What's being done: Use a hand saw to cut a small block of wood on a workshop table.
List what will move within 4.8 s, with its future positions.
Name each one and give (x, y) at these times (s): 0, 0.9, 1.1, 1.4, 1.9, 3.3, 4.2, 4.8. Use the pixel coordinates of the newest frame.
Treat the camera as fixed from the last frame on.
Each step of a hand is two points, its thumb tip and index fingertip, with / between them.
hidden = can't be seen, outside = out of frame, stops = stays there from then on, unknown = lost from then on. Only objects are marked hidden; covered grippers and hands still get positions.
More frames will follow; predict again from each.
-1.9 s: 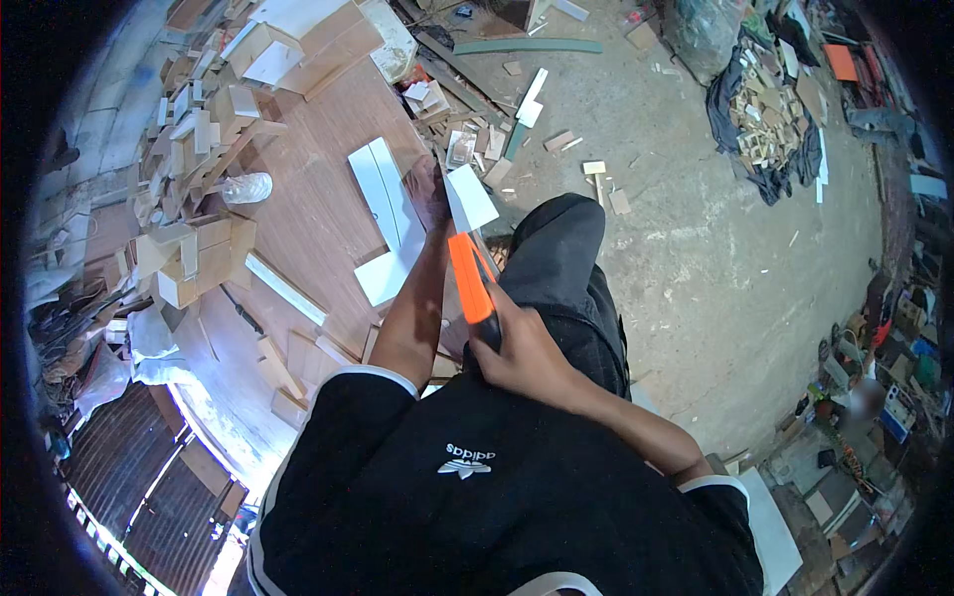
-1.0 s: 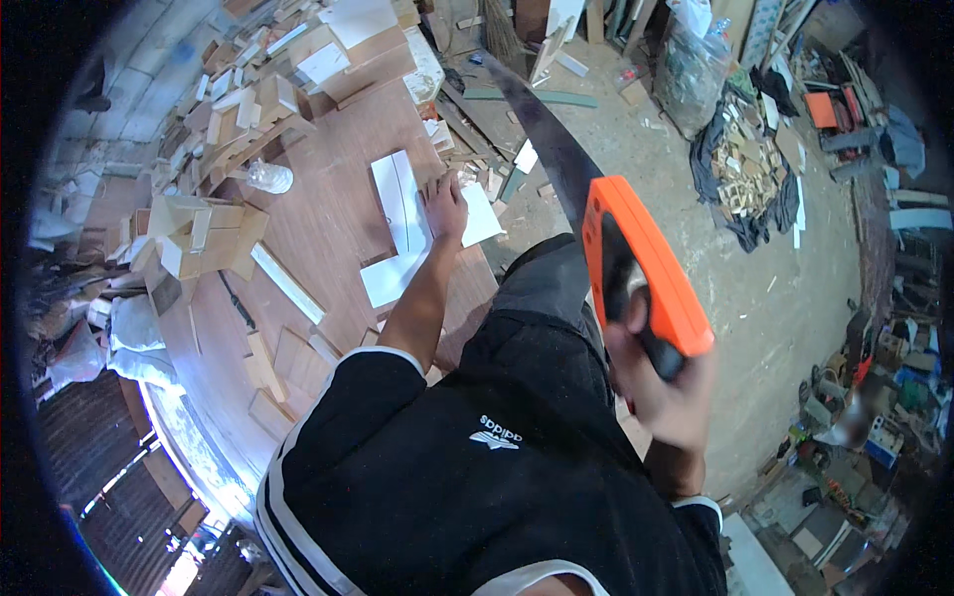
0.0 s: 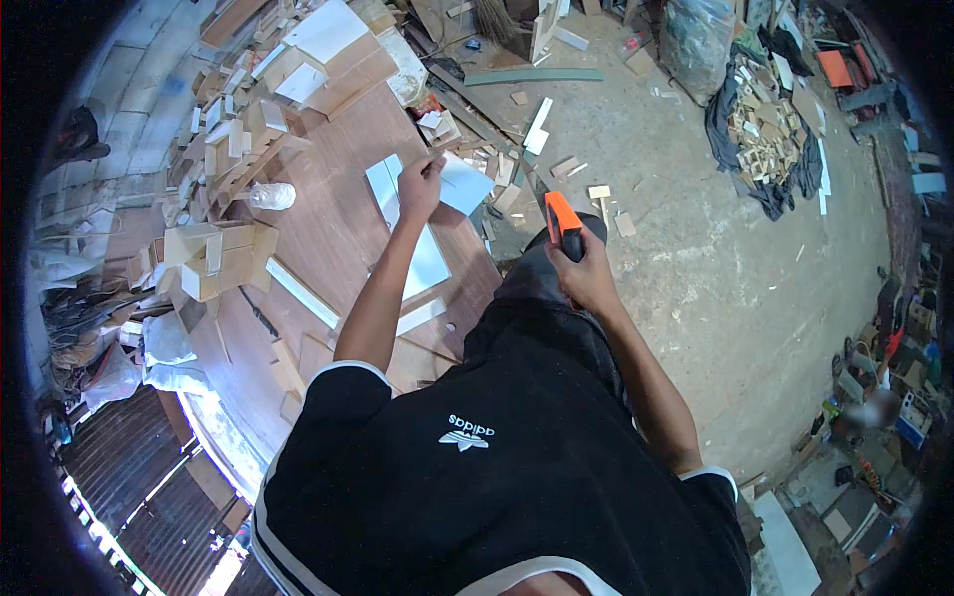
hand saw with orange and black handle: (558, 207) (527, 214) (524, 214) (530, 214) (528, 214) (498, 246) (463, 225) (453, 240)
small white-faced wood block: (462, 183) (451, 212) (453, 211) (455, 210) (457, 211) (466, 208) stops
left hand: (441, 168)/(439, 163) (442, 214)/(418, 183) (459, 242)/(431, 190) (459, 246)/(430, 199) (464, 245)/(437, 193) (468, 241)/(442, 193) (462, 243)/(444, 196) (457, 242)/(439, 196)
right hand: (545, 245)/(554, 241) (522, 245)/(529, 236) (522, 247)/(530, 239) (525, 250)/(530, 233) (525, 250)/(529, 236) (503, 317)/(508, 299) (470, 285)/(463, 251) (462, 304)/(462, 263)

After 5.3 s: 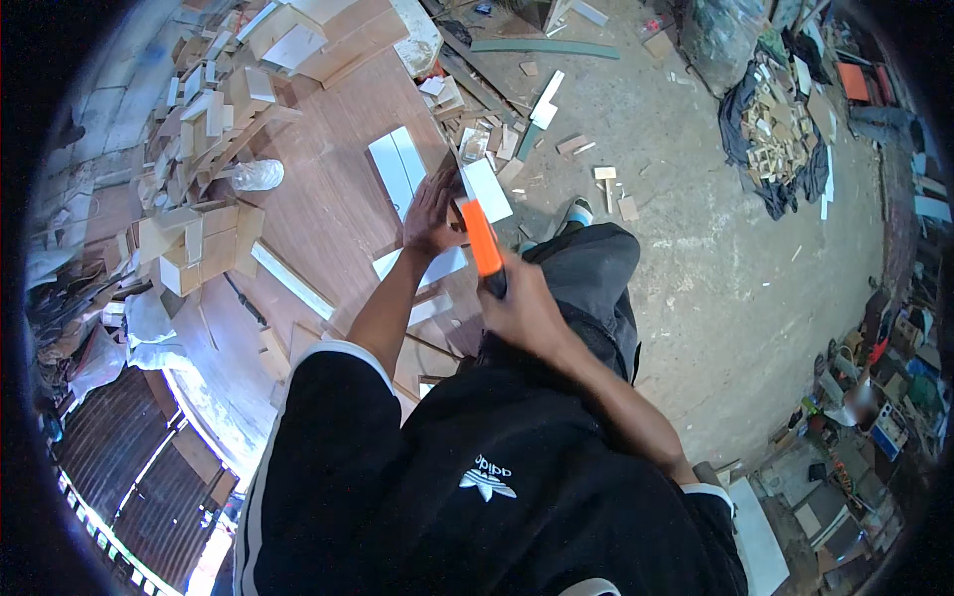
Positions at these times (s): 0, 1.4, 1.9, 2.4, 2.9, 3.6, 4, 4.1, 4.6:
hand saw with orange and black handle: (477, 226) (484, 261) (485, 267) (480, 266) (487, 239) (463, 168) (450, 177) stops
small white-faced wood block: (483, 192) (478, 197) (475, 196) hidden hidden (487, 172) (477, 191) stops
right hand: (488, 298)/(485, 270) (490, 320)/(490, 299) (488, 328)/(485, 302) (483, 336)/(481, 302) (490, 308)/(485, 279) (461, 210)/(468, 185) (443, 215)/(445, 188) (450, 214)/(452, 184) (447, 217)/(454, 171)

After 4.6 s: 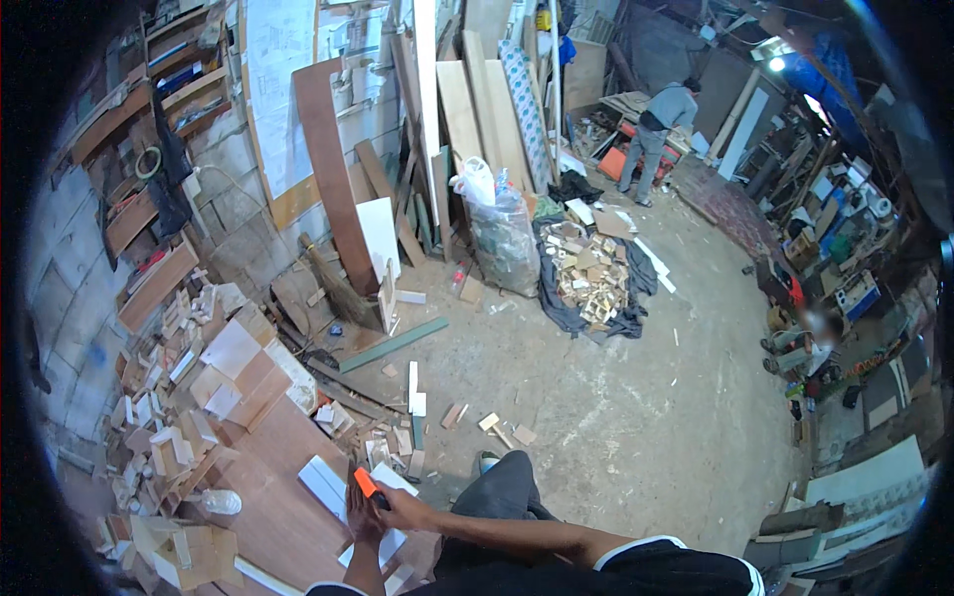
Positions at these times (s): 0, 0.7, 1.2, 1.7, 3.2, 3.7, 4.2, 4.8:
hand saw with orange and black handle: (365, 481) (355, 478) (367, 480) (367, 480) (411, 527) (416, 534) (408, 529) (399, 514)
left hand: (380, 502)/(367, 482) (380, 499)/(376, 480) (376, 500)/(362, 481) (394, 493)/(371, 472) (370, 474)/(356, 471) stops
right hand: (376, 508)/(365, 475) (361, 516)/(358, 490) (378, 506)/(372, 493) (379, 503)/(374, 493) (445, 577)/(436, 549) (452, 591)/(440, 557) (442, 575)/(422, 550) (429, 555)/(409, 530)

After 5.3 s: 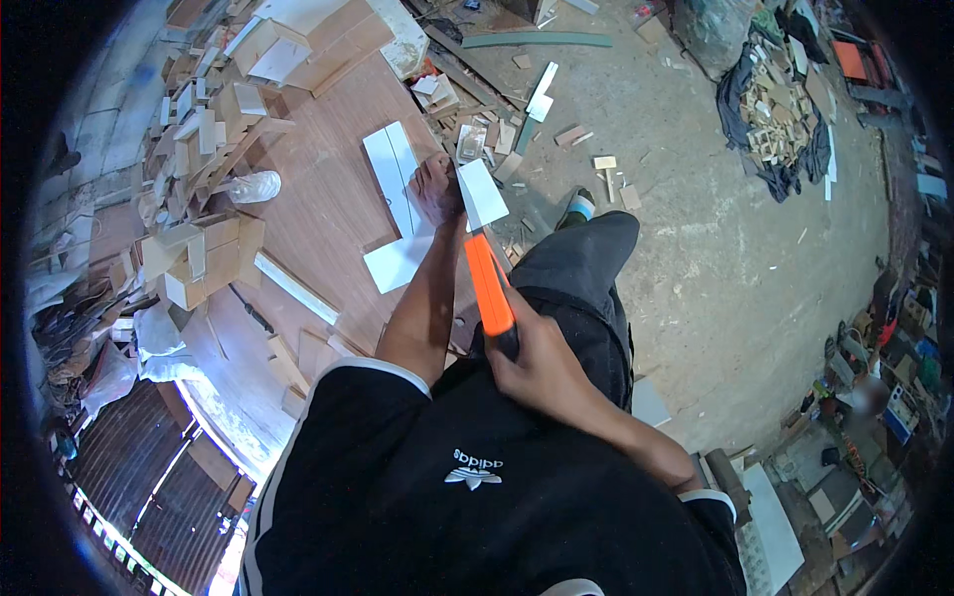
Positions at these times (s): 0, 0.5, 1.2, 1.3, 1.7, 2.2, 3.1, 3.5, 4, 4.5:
hand saw with orange and black handle: (483, 264) (488, 294) (553, 428) (592, 417) (598, 243) (627, 174) (645, 178) (635, 203) (627, 202) (623, 235)
small white-faced wood block: (480, 195) (481, 192) (481, 181) (475, 185) (481, 185) (466, 152) (591, 219) (580, 238) (574, 246) (565, 275)
left hand: (455, 163)/(444, 157) (463, 160)/(443, 151) (454, 159)/(448, 145) (450, 161)/(447, 145) (475, 151)/(461, 146) (459, 152)/(443, 141) (559, 252)/(532, 236) (565, 393)/(547, 373) (550, 376)/(516, 363) (569, 329)/(547, 313)
right hand: (496, 345)/(487, 295) (499, 396)/(494, 335) (550, 561)/(560, 498) (575, 559)/(599, 498) (574, 323)/(590, 290) (615, 232)/(619, 202) (628, 208)/(629, 197) (613, 220)/(609, 208) (608, 227)/(602, 214) (603, 263)/(598, 251)

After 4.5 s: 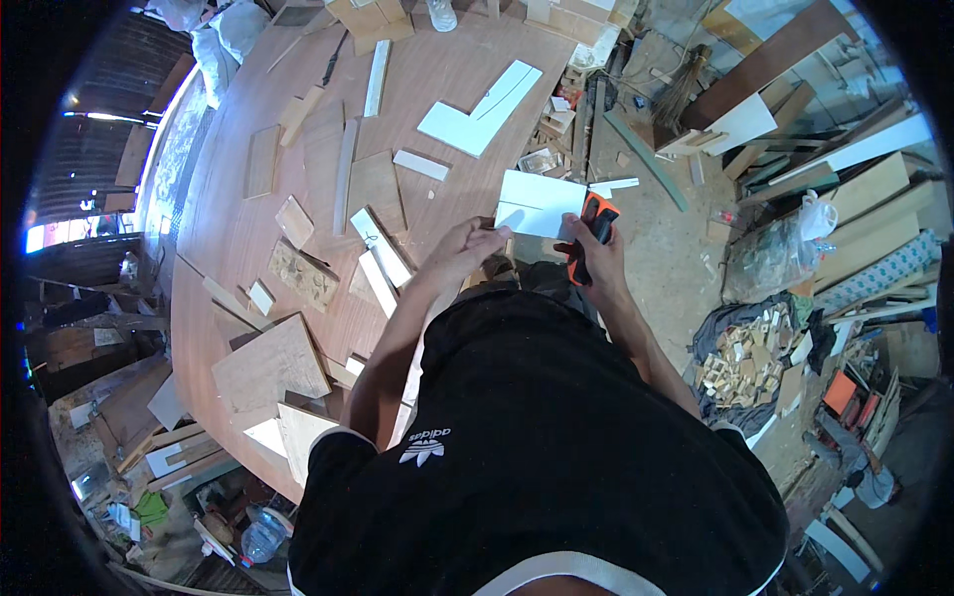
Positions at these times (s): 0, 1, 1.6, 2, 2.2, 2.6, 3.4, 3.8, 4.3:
hand saw with orange and black handle: (595, 216) (568, 222) (572, 216) (568, 213) (567, 213) (567, 214) (562, 215) (564, 215) (593, 230)
small white-faced wood block: (540, 204) (507, 231) (509, 223) (505, 219) (505, 218) (505, 216) (502, 217) (502, 217) (535, 213)
left hand: (508, 235)/(498, 227) (493, 213)/(500, 209) (494, 202)/(501, 201) (489, 199)/(498, 197) (488, 198)/(497, 196) (488, 196)/(496, 197) (485, 197)/(494, 202) (486, 199)/(494, 203) (521, 198)/(532, 192)
right hand: (569, 216)/(571, 214) (543, 245)/(550, 238) (544, 240)/(551, 235) (541, 234)/(549, 227) (538, 234)/(542, 226) (537, 233)/(545, 223) (535, 232)/(539, 224) (534, 232)/(539, 230) (562, 238)/(566, 236)

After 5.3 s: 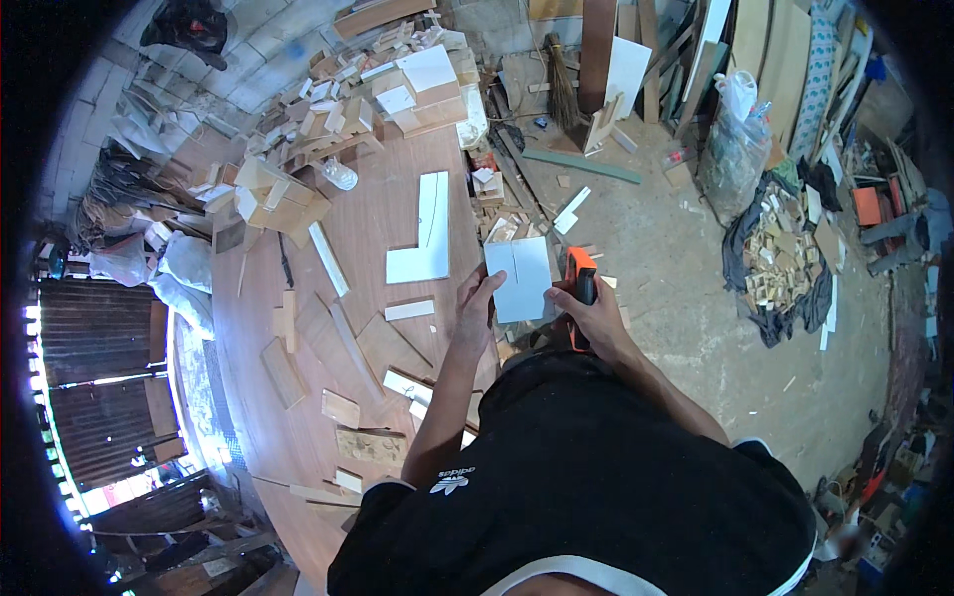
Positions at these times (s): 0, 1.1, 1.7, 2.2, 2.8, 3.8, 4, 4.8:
hand saw with orange and black handle: (578, 264) (550, 186) (570, 166) (565, 168) (572, 172) (580, 173) stops
small white-faced wood block: (519, 279) (489, 211) (513, 189) (509, 185) (509, 194) (521, 193) (520, 192) (526, 185)
left hand: (501, 273)/(509, 259) (472, 207)/(478, 198) (495, 181)/(501, 180) (529, 183)/(489, 173) (477, 188)/(505, 173) (520, 188)/(513, 177) stops
right hand: (552, 292)/(563, 283) (526, 218)/(534, 211) (547, 193)/(556, 188) (537, 208)/(546, 195) (545, 208)/(556, 199) (554, 208)/(568, 199) (552, 207)/(566, 197) (559, 199)/(570, 193)

